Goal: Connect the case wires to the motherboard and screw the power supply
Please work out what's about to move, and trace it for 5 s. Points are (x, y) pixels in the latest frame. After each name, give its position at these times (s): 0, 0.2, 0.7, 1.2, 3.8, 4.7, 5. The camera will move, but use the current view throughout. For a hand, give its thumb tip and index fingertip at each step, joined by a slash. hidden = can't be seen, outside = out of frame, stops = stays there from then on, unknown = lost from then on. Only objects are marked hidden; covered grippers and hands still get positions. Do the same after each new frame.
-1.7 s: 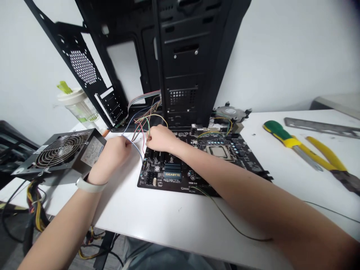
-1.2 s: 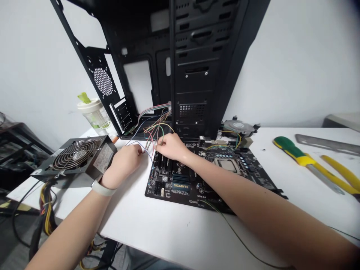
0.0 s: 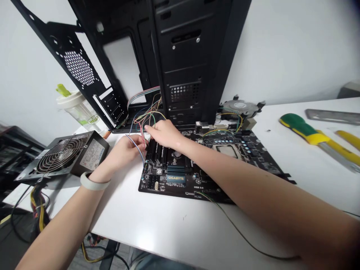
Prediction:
green and yellow screwdriver: (312, 136) (312, 136) (312, 136) (312, 136) (300, 119) (140, 99) (77, 91)
bundle of coloured case wires: (145, 124) (145, 125) (146, 123) (146, 123) (113, 124) stops
power supply with fan grille: (65, 157) (65, 157) (65, 157) (65, 157) (67, 181) (97, 191) (97, 191)
left hand: (148, 146)/(145, 149) (150, 148)/(146, 151) (146, 149)/(144, 153) (145, 150)/(144, 154) (49, 147)/(58, 149) (74, 136)/(82, 143) (83, 124)/(81, 131)
right hand: (144, 126)/(154, 141) (144, 126)/(153, 141) (144, 128)/(156, 140) (144, 128)/(152, 141) (294, 121)/(298, 109) unknown

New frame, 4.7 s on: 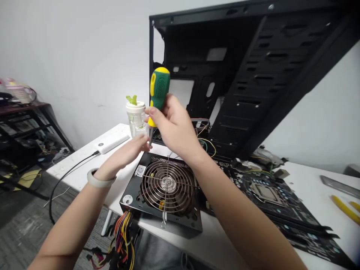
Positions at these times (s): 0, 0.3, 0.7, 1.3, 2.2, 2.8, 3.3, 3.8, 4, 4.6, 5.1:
green and yellow screwdriver: (211, 127) (170, 108) (166, 115) (165, 118) (158, 119) (152, 121) (157, 119) (154, 119) (156, 119) (157, 118) (154, 119)
left hand: (152, 137)/(152, 143) (154, 129)/(154, 134) (154, 136)/(153, 144) (154, 132)/(153, 141) (154, 151)/(149, 146) (153, 150)/(150, 149) (158, 149)/(149, 147) (159, 150)/(152, 147) (160, 150)/(149, 147) (158, 148)/(152, 146) (156, 147)/(154, 147)

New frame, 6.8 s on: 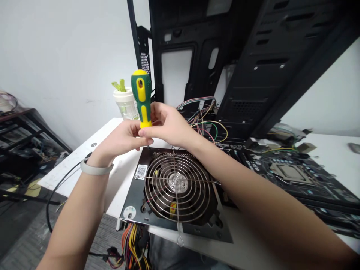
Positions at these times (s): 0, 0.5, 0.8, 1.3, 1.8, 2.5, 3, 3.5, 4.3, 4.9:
left hand: (150, 143)/(144, 143) (151, 141)/(154, 144) (153, 145)/(151, 141) (151, 144)/(150, 143) (153, 145)/(153, 143) (152, 144)/(154, 146) (153, 142)/(145, 144) (151, 143)/(151, 144) (154, 142)/(149, 143) (154, 143)/(151, 145)
right hand: (139, 134)/(143, 120) (143, 129)/(136, 109) (140, 131)/(140, 112) (137, 127)/(139, 114) (140, 129)/(136, 110) (140, 129)/(136, 110) (140, 129)/(137, 111) (141, 130)/(140, 115) (142, 130)/(140, 115) (140, 132)/(148, 118)

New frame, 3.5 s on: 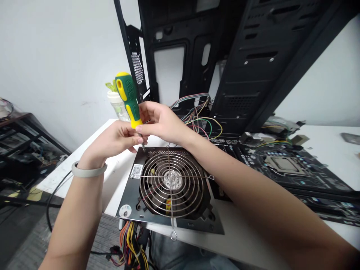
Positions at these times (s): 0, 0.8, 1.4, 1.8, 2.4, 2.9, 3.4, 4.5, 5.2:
green and yellow screwdriver: (132, 106) (137, 104) (140, 104) (140, 105) (142, 103) (142, 103) (137, 105) (109, 136) (115, 140)
left hand: (145, 142)/(145, 143) (149, 141)/(144, 142) (149, 142)/(146, 144) (148, 142)/(146, 145) (148, 139)/(143, 143) (150, 140)/(141, 144) (147, 143)/(146, 145) (114, 214)/(124, 215) (119, 212)/(135, 205)
right hand: (135, 131)/(132, 115) (135, 130)/(132, 115) (134, 132)/(141, 117) (133, 133)/(141, 118) (136, 128)/(137, 115) (138, 130)/(138, 117) (133, 134)/(137, 121) (76, 216)/(91, 192) (97, 202)/(102, 181)

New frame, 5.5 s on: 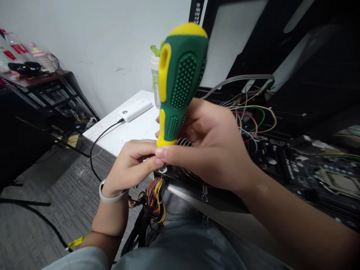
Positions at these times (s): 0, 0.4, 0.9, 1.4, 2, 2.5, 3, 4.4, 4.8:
green and yellow screwdriver: (177, 97) (167, 101) (160, 99) (157, 100) (135, 107) (150, 102) (159, 100) (148, 108) (152, 105)
left hand: (169, 162)/(172, 164) (171, 168)/(167, 166) (166, 160)/(161, 167) (172, 161)/(166, 157) (163, 161)/(163, 172) (163, 160)/(158, 168) (167, 158)/(157, 162) (170, 164)/(161, 162) (164, 162)/(165, 167)
right hand: (157, 148)/(162, 137) (157, 159)/(162, 146) (148, 157)/(149, 133) (149, 157)/(151, 128) (164, 156)/(142, 118) (160, 154)/(155, 128) (150, 158)/(153, 134) (145, 165)/(149, 142) (159, 154)/(139, 126)

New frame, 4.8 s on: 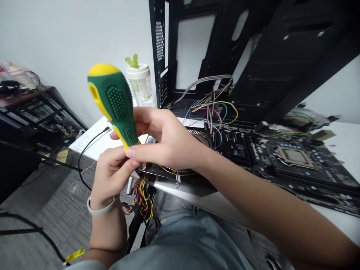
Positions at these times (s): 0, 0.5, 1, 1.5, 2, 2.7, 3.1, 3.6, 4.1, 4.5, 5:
green and yellow screwdriver: (119, 113) (124, 116) (111, 115) (110, 116) (105, 117) (111, 116) (113, 114) (109, 115) (111, 118) (119, 112) (101, 121)
left hand: (140, 160)/(143, 164) (138, 163)/(144, 159) (139, 157)/(138, 157) (134, 158)/(139, 159) (146, 160)/(139, 154) (136, 159)/(143, 161) (137, 162)/(140, 155) (141, 158)/(141, 154) (142, 163)/(138, 162) (137, 159)/(142, 161) (142, 159)/(139, 160)
right hand: (126, 152)/(107, 132) (127, 157)/(109, 141) (127, 155)/(102, 131) (128, 153)/(102, 130) (129, 154)/(100, 135) (126, 154)/(107, 134) (126, 151)/(106, 132) (127, 153)/(108, 137) (119, 160)/(124, 144) (121, 154)/(104, 127) (126, 159)/(110, 147)

